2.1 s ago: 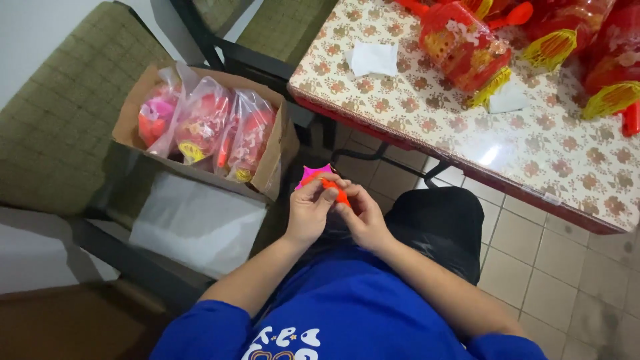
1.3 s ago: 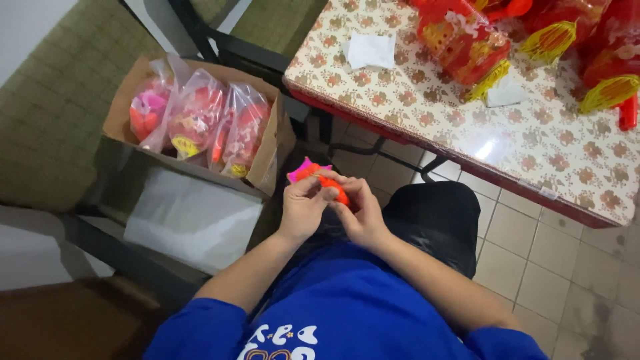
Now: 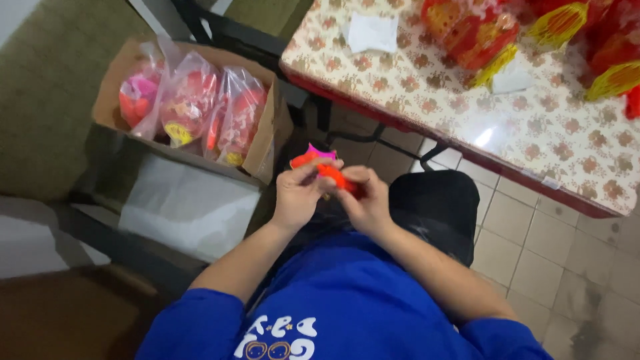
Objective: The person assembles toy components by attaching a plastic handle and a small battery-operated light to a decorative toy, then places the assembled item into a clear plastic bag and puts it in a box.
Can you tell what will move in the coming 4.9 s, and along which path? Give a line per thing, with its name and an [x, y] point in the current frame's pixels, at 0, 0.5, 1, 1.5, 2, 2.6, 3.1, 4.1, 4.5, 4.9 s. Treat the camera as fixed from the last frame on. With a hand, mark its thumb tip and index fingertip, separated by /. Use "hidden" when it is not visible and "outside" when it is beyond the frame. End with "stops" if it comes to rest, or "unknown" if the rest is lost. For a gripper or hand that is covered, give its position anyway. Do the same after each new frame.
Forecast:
small toy lantern with pink roof: [316, 156] [303, 157] [294, 150] [315, 163] [305, 158] [301, 155] [295, 157] [327, 161] [304, 159] [319, 151]
orange plastic tube handle: [338, 179] [333, 177] [331, 177] [331, 177] [327, 178] [333, 179] [327, 175] [331, 193] [336, 183] [336, 180]
left hand: [339, 181]/[335, 161] [324, 173]/[336, 161] [319, 167]/[333, 157] [319, 171]/[330, 158] [318, 171]/[327, 161] [327, 174]/[329, 152] [326, 175]/[323, 153] [328, 182]/[335, 166] [323, 169]/[331, 146] [322, 168]/[328, 145]
right hand: [333, 189]/[344, 179] [346, 177]/[330, 178] [344, 176]/[325, 188] [332, 188]/[330, 186] [335, 185]/[323, 190] [338, 189]/[331, 185] [331, 187]/[325, 181] [340, 186]/[338, 207] [346, 175]/[339, 202] [346, 169]/[337, 200]

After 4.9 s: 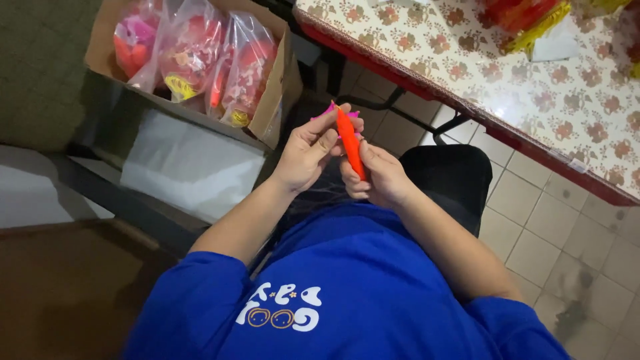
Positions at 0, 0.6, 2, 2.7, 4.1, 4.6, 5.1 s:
small toy lantern with pink roof: [334, 112] [343, 118] [274, 52] [291, 118] [327, 127] [318, 128] [325, 126]
orange plastic tube handle: [351, 146] [346, 148] [370, 166] [359, 174] [349, 161] [347, 149] [344, 166]
left hand: [337, 132]/[344, 107] [304, 129]/[350, 163] [244, 87]/[291, 57] [273, 128]/[322, 116] [340, 145]/[351, 135] [342, 141]/[348, 131] [338, 141]/[352, 129]
right hand: [364, 134]/[351, 168] [354, 160]/[347, 158] [378, 171]/[360, 171] [362, 167]/[345, 179] [356, 141]/[356, 179] [339, 150]/[338, 153] [341, 162]/[334, 163]

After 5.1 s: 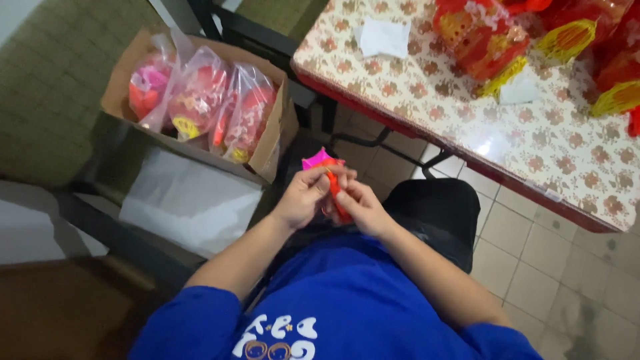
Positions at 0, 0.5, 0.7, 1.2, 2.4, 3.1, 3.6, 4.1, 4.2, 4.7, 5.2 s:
small toy lantern with pink roof: [320, 162] [318, 158] [320, 159] [317, 157] [321, 157] [319, 155] [319, 160] [310, 153] [306, 152] [321, 149] [316, 154]
orange plastic tube handle: [338, 198] [342, 181] [342, 179] [341, 177] [343, 182] [344, 178] [344, 186] [338, 176] [339, 169] [324, 161] [331, 147]
blue and white battery: hidden hidden hidden hidden hidden hidden [345, 182] [346, 189] [346, 190] [347, 196] [373, 166]
left hand: [332, 175]/[345, 164] [341, 175]/[346, 164] [344, 174]/[349, 164] [341, 172]/[347, 162] [346, 173]/[349, 163] [342, 175]/[346, 165] [329, 162]/[334, 157] [315, 177]/[319, 156] [332, 185]/[329, 161] [327, 164]/[325, 152] [333, 149]/[336, 138]
right hand: [335, 195]/[328, 195] [340, 190]/[342, 186] [339, 186]/[342, 184] [341, 183]/[339, 183] [330, 191]/[345, 179] [336, 188]/[346, 178] [333, 193]/[344, 182] [359, 178]/[359, 174] [358, 182]/[354, 178] [351, 193]/[337, 187] [377, 164]/[365, 158]

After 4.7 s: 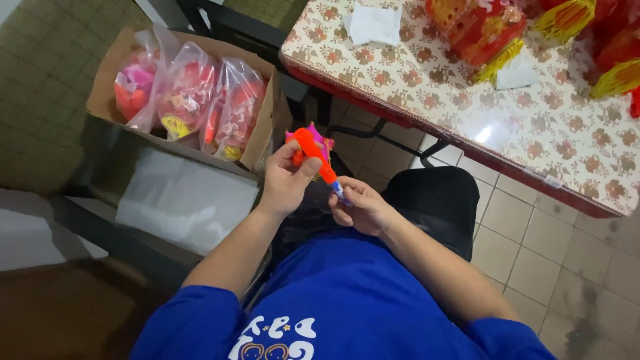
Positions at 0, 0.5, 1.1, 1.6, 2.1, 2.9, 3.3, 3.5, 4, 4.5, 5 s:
small toy lantern with pink roof: [312, 145] [307, 150] [313, 139] [326, 140] [328, 148] outside outside outside [397, 20] [396, 9] [394, 7]
orange plastic tube handle: [316, 157] [321, 143] [335, 134] [374, 100] [423, 62] [442, 58] [438, 54] [436, 59] [450, 35] [488, 57] [425, 76]
blue and white battery: [340, 192] [366, 161] [351, 153] [372, 124] [414, 79] [432, 69] stops
left hand: [318, 160]/[317, 147] [323, 145]/[326, 133] [343, 143]/[345, 130] [340, 141]/[350, 127] [340, 144]/[356, 126] [451, 17]/outside outside [425, 2]/outside [447, 52]/[454, 53] [416, 33]/[424, 32] [414, 32]/[417, 34]
right hand: [345, 188]/[331, 182] [370, 158]/[357, 152] [355, 155]/[347, 148] [380, 126]/[377, 117] [430, 84]/[424, 70] [437, 81]/[438, 65] [437, 74]/[444, 55] [445, 67]/[448, 55] [465, 53]/[474, 39] [503, 68]/[529, 37] [423, 79]/[423, 70]

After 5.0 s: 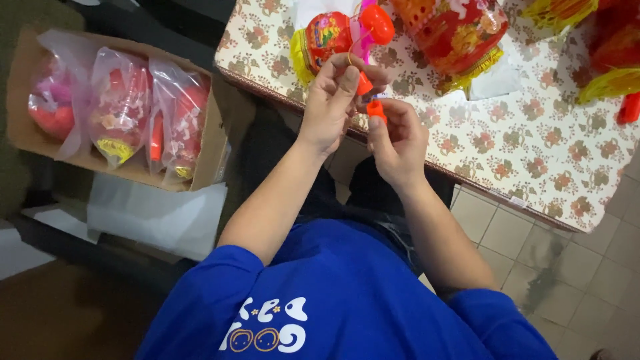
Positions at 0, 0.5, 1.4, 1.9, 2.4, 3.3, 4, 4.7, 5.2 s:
left hand: [356, 73]/[364, 68] [356, 74]/[362, 67] [360, 82]/[370, 72] [365, 86]/[370, 73] [360, 87]/[366, 76] [364, 92]/[375, 78] [357, 89]/[370, 75] [356, 87]/[369, 75] [353, 90]/[368, 81]
right hand: [374, 118]/[376, 103] [368, 115]/[376, 95] [379, 115]/[380, 106] [382, 115]/[383, 119] [377, 119]/[377, 119] [377, 121]/[384, 115] [379, 120]/[371, 131] [384, 119]/[373, 127] [376, 123]/[368, 119]

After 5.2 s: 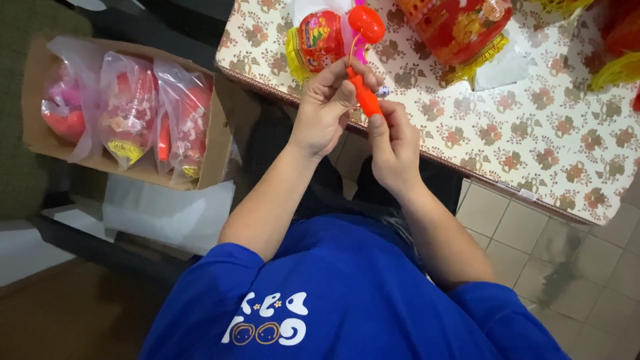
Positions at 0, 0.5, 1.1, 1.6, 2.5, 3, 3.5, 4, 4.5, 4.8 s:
small toy lantern with pink roof: [323, 40] [304, 35] [206, 93] [219, 107] [238, 106] [220, 112] [233, 117] [215, 107] [213, 106] [221, 116]
orange plastic tube handle: [367, 101] [323, 94] [269, 124] [303, 113] [303, 91] [287, 102] [293, 111] [285, 116] [283, 111] [283, 139]
white tissue: [315, 7] [315, 7] [306, 19] [306, 65] [288, 106] [286, 126] [292, 139] [292, 154] [303, 139] [300, 154]
left hand: [350, 84]/[366, 74] [290, 76]/[316, 57] [243, 111]/[263, 91] [274, 89]/[289, 72] [281, 90]/[302, 57] [262, 95]/[285, 80] [278, 111]/[299, 83] [253, 101]/[262, 72] [257, 107]/[256, 82] [254, 121]/[261, 89]
right hand: [376, 117]/[369, 113] [393, 72]/[373, 63] [333, 17]/[328, 18] [349, 58]/[333, 57] [309, 98]/[302, 96] [308, 115]/[308, 128] [309, 121]/[309, 135] [314, 141]/[312, 156] [323, 129]/[310, 108] [321, 140]/[330, 163]

